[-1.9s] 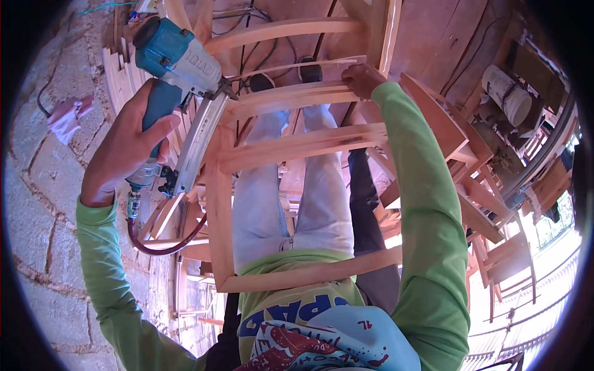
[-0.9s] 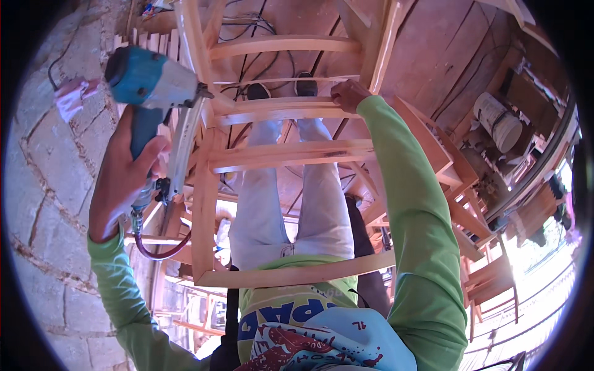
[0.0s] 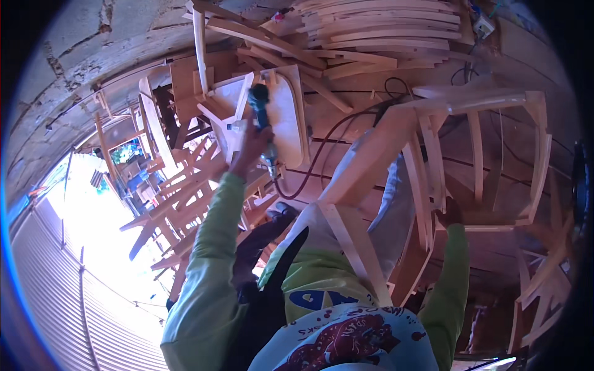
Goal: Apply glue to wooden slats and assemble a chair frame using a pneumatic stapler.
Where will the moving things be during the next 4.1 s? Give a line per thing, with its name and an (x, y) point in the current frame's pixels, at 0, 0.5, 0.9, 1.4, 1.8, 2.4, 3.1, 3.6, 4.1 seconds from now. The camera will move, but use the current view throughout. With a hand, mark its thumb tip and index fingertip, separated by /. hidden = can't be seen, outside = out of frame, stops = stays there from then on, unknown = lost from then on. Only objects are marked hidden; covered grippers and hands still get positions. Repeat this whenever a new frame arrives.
teal pneumatic stapler: (262, 116) (283, 112) (280, 111) (298, 126) (298, 126) (298, 126) (298, 126) hidden hidden
wooden chair frame: (432, 176) (448, 175) (448, 184) (421, 168) (425, 172) (420, 171) (420, 175) (421, 177) (442, 204)
left hand: (270, 129)/(257, 108) (304, 124)/(284, 112) (299, 124)/(280, 110) (328, 52)/(337, 41) (438, 186)/(443, 175) (428, 195)/(435, 184) (427, 197)/(437, 187) (440, 200)/(438, 194) (440, 203)/(439, 195)
right hand: (437, 209)/(445, 198) (436, 202)/(449, 191) (438, 202)/(451, 193) (427, 189)/(440, 184) (426, 187)/(438, 184) (425, 191)/(435, 189) (430, 193)/(440, 191) (434, 247)/(447, 239) (405, 308)/(414, 300)

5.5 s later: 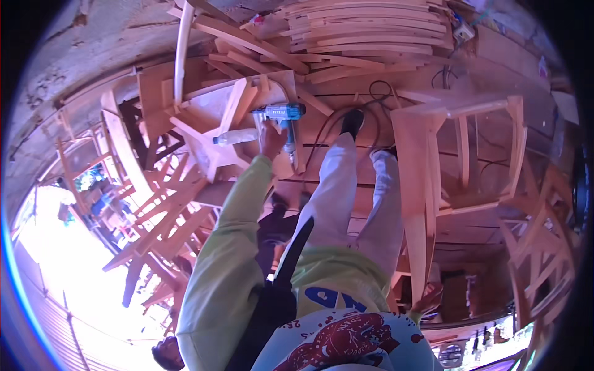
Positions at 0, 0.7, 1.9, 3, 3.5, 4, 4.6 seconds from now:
teal pneumatic stapler: (281, 122) (247, 115) (449, 154) (442, 153) stops
wooden chair frame: (441, 172) (434, 181) (468, 213) stops
left hand: (288, 127)/(269, 118) (267, 121)/(253, 119) (476, 194)/(473, 186) (471, 190)/(467, 183) stops

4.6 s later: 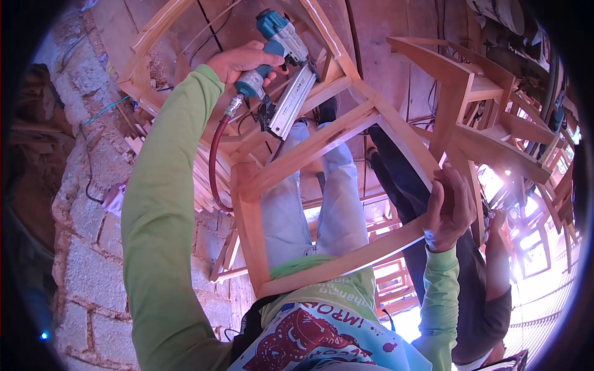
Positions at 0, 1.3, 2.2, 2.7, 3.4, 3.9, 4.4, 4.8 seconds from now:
teal pneumatic stapler: (278, 65) (201, 134) (205, 128) (207, 124) (237, 95) (236, 98) (234, 98) (169, 170)
wooden chair frame: (290, 122) (279, 131) (281, 131) (283, 129) (286, 126) (287, 123) (288, 124) (279, 142)
left hand: (283, 61)/(283, 62) (203, 129)/(202, 130) (205, 122)/(204, 126) (207, 117)/(208, 120) (242, 90)/(242, 89) (239, 90)/(242, 91) (238, 94)/(238, 96) (176, 175)/(172, 168)
right hand: (443, 182)/(447, 164) (444, 177)/(447, 159) (444, 178)/(448, 159) (445, 178)/(448, 159) (440, 179)/(445, 161) (440, 179)/(445, 161) (439, 178)/(444, 160) (432, 171)/(438, 159)

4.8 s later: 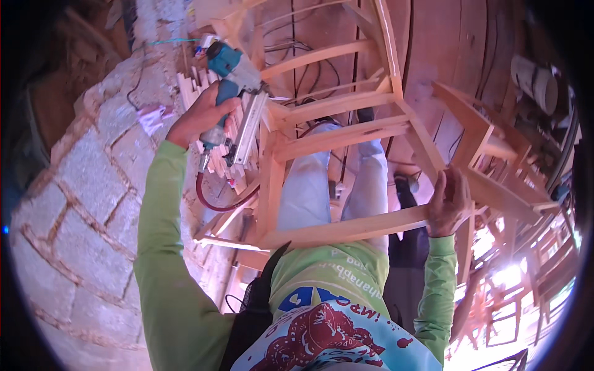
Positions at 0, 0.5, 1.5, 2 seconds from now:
teal pneumatic stapler: (234, 97) (205, 222) (298, 212) (296, 208)
wooden chair frame: (334, 113) (327, 120) (307, 128) (309, 128)
left hand: (239, 103)/(236, 98) (202, 225)/(205, 221) (311, 204)/(295, 215) (308, 199)/(296, 212)
right hand: (443, 173)/(449, 165) (442, 166)/(445, 162) (402, 208)/(393, 185) (393, 213)/(381, 196)

